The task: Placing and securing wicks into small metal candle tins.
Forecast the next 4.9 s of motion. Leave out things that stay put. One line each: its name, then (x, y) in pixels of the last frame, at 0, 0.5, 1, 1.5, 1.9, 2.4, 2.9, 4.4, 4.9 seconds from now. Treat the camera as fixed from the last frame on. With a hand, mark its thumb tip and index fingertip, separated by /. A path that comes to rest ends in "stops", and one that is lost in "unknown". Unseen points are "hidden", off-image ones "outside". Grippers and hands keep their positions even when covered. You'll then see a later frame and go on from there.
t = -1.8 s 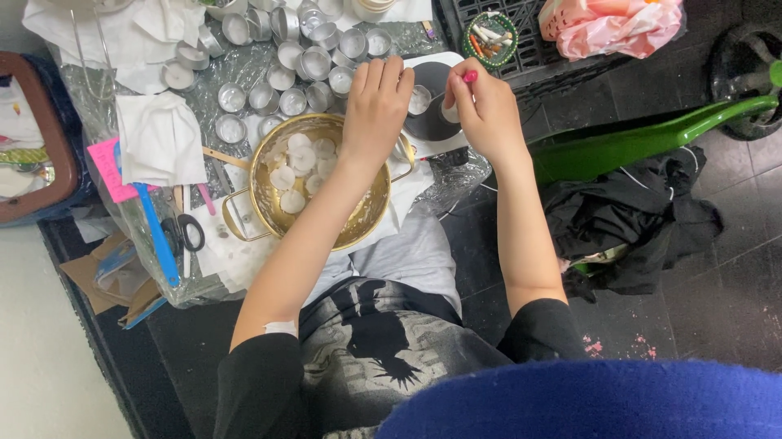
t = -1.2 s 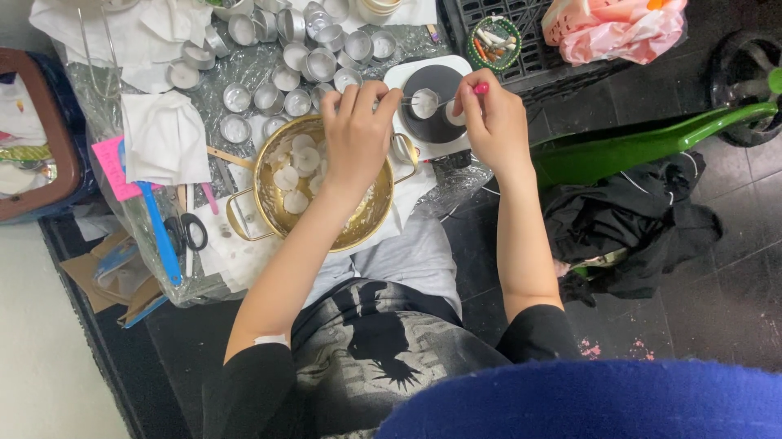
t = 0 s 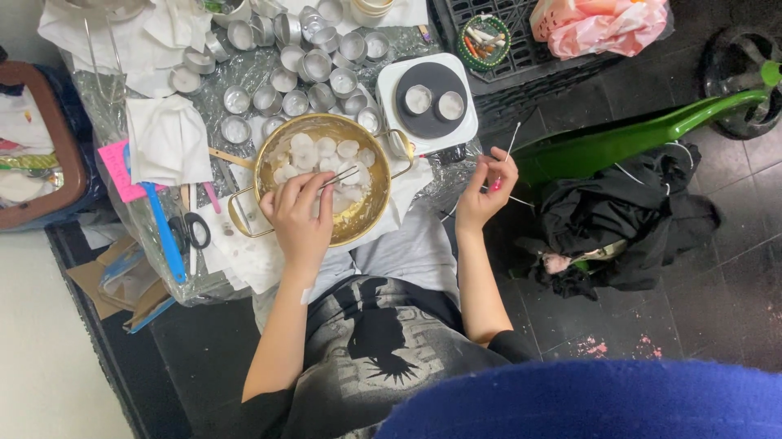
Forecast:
pink-handled metal pick: (503, 161) (483, 161) (486, 162) (497, 161) (529, 133) (466, 85) (452, 92) (453, 95) (467, 90)
small metal candle tin: (418, 99) (418, 99) (418, 99) (418, 99) (418, 99) (418, 99) (423, 102) (428, 112) (426, 98)
right hand: (481, 164)/(490, 162) (451, 165)/(471, 168) (456, 164)/(473, 166) (471, 164)/(486, 161) (512, 141)/(527, 119) (464, 77)/(453, 85) (450, 87)/(443, 97) (449, 89)/(444, 95) (465, 83)/(459, 91)

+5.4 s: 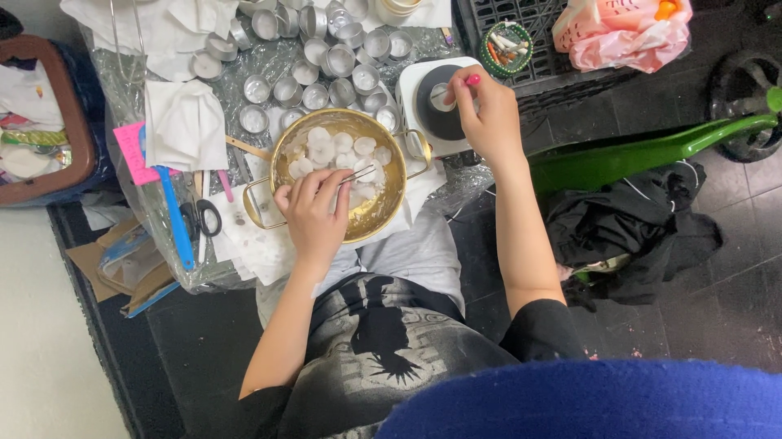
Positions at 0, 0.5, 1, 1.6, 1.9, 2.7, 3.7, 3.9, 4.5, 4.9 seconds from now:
pink-handled metal pick: (462, 85) (483, 88) (469, 83) (487, 90) (469, 86) (467, 78) (480, 82) (488, 76) (486, 81) (480, 76)
small metal candle tin: (442, 96) (444, 95) (446, 97) (448, 96) (447, 97) (446, 97) (449, 94) (450, 95) (456, 85) (451, 90)
right hand: (459, 79)/(454, 87) (481, 81)/(475, 88) (468, 77)/(461, 84) (485, 83)/(479, 90) (467, 80)/(462, 89) (464, 74)/(459, 84) (478, 74)/(469, 85) (486, 69)/(478, 79) (484, 74)/(476, 83) (478, 69)/(469, 80)

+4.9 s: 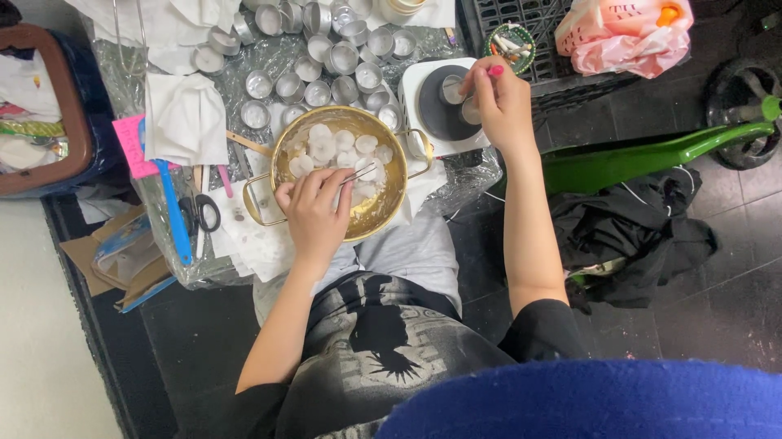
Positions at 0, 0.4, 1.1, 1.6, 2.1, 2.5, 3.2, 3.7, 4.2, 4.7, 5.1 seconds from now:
metal tweezers: (358, 173) (358, 172) (356, 172) (357, 173) (356, 173) (391, 161) (376, 153) (365, 148) (340, 174) stops
pink-handled metal pick: (483, 76) (496, 90) (508, 103) (515, 111) (512, 110) (504, 114) (511, 118) (464, 191) (373, 189) (387, 180) (381, 190)
left hand: (349, 183)/(349, 174) (350, 183)/(350, 174) (350, 183)/(348, 172) (350, 183)/(349, 173) (350, 184)/(348, 173) (396, 164)/(400, 153) (441, 117)/(455, 103) (356, 166)/(361, 154) (339, 190)/(332, 178) (337, 194)/(329, 183) (342, 196)/(335, 185)
right hand: (480, 68)/(471, 79) (496, 81)/(485, 90) (509, 90)/(499, 98) (519, 102)/(507, 109) (516, 101)/(505, 110) (507, 108)/(495, 114) (513, 110)/(501, 116) (462, 175)/(459, 168) (381, 197)/(372, 190) (395, 183)/(386, 176) (387, 195)/(380, 185)

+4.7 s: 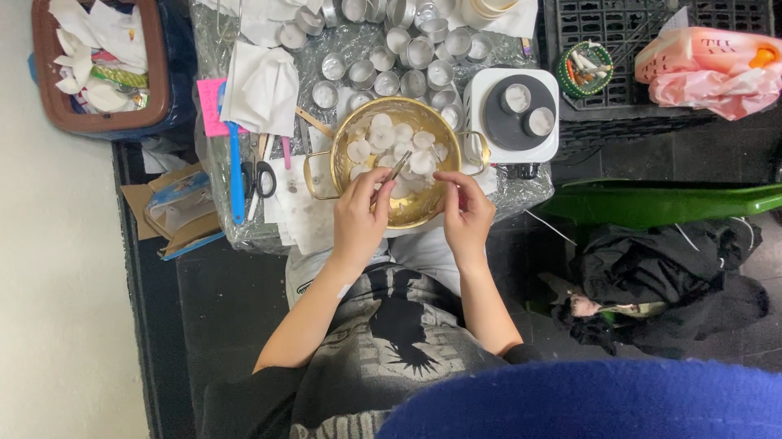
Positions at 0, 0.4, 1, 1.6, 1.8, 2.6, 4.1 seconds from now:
pink-handled metal pick: (441, 178) (433, 187) (434, 189) (441, 178) (433, 186) (440, 177) (475, 199)
left hand: (391, 183)/(386, 171) (396, 186)/(391, 174) (395, 187)/(391, 173) (393, 186)/(389, 174) (394, 185)/(389, 173) (393, 186)/(389, 176) (400, 189)/(402, 177)
right hand: (448, 183)/(440, 175) (438, 193)/(434, 182) (439, 195)/(433, 187) (451, 188)/(447, 176) (443, 194)/(437, 185) (449, 187)/(444, 178) (482, 207)/(481, 199)

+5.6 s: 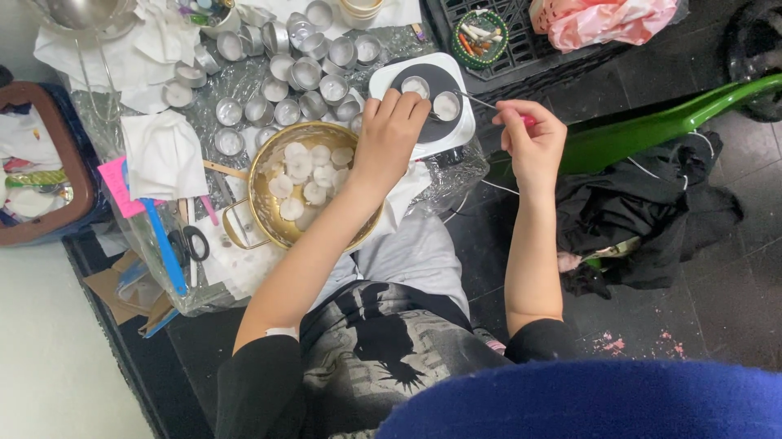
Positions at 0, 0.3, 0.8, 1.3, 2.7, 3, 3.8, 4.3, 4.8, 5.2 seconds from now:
pink-handled metal pick: (502, 110) (512, 109) (493, 107) (475, 93) (469, 100) (476, 94) (483, 94) (475, 92) (469, 101) (474, 99)
left hand: (409, 126)/(426, 105) (420, 116)/(426, 99) stops
right hand: (507, 108)/(501, 104) (502, 97)/(498, 111) (495, 98)/(483, 105) (476, 84)/(467, 92) (468, 92)/(460, 105) (474, 87)/(466, 94) (480, 83)/(474, 96) (473, 85)/(465, 97) (469, 91)/(461, 104) (473, 90)/(465, 99)

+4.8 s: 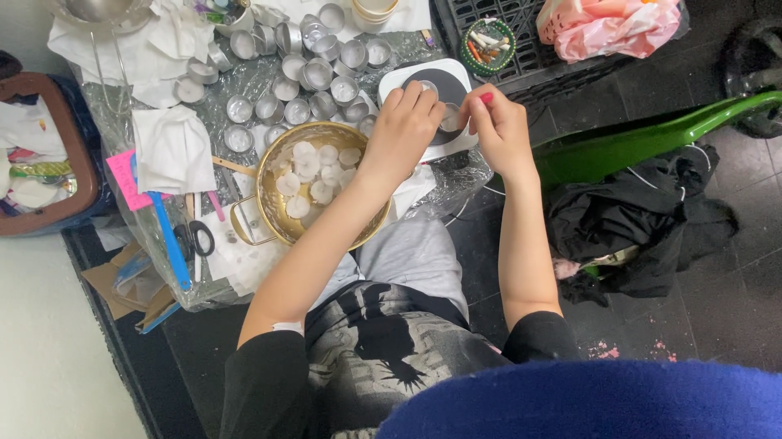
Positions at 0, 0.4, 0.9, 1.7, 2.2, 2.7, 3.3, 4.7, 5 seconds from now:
metal tweezers: hidden hidden (414, 103) (417, 104) (414, 106) (410, 109) (345, 172) (324, 170) (320, 165)
pink-handled metal pick: (475, 105) (480, 103) (505, 115) (469, 96) (463, 81) (468, 85) (414, 156) (403, 187) (393, 191)
small metal candle tin: (426, 89) (426, 89) (426, 89) (422, 96) (424, 97) (420, 104) (358, 171) (344, 158) (340, 149)
left hand: (427, 120)/(430, 111) (428, 119)/(432, 109) (403, 118)/(413, 100) (399, 106)/(407, 88) (402, 102)/(405, 92) (396, 105)/(402, 92) (324, 172)/(339, 159) (314, 182)/(322, 171) (310, 178)/(323, 169)
right hand: (476, 96)/(468, 108) (480, 95)/(472, 103) (523, 112)/(506, 115) (475, 89)/(463, 95) (463, 73)/(457, 79) (468, 75)/(459, 83) (421, 142)/(412, 151) (414, 182)/(401, 188) (404, 188)/(393, 189)

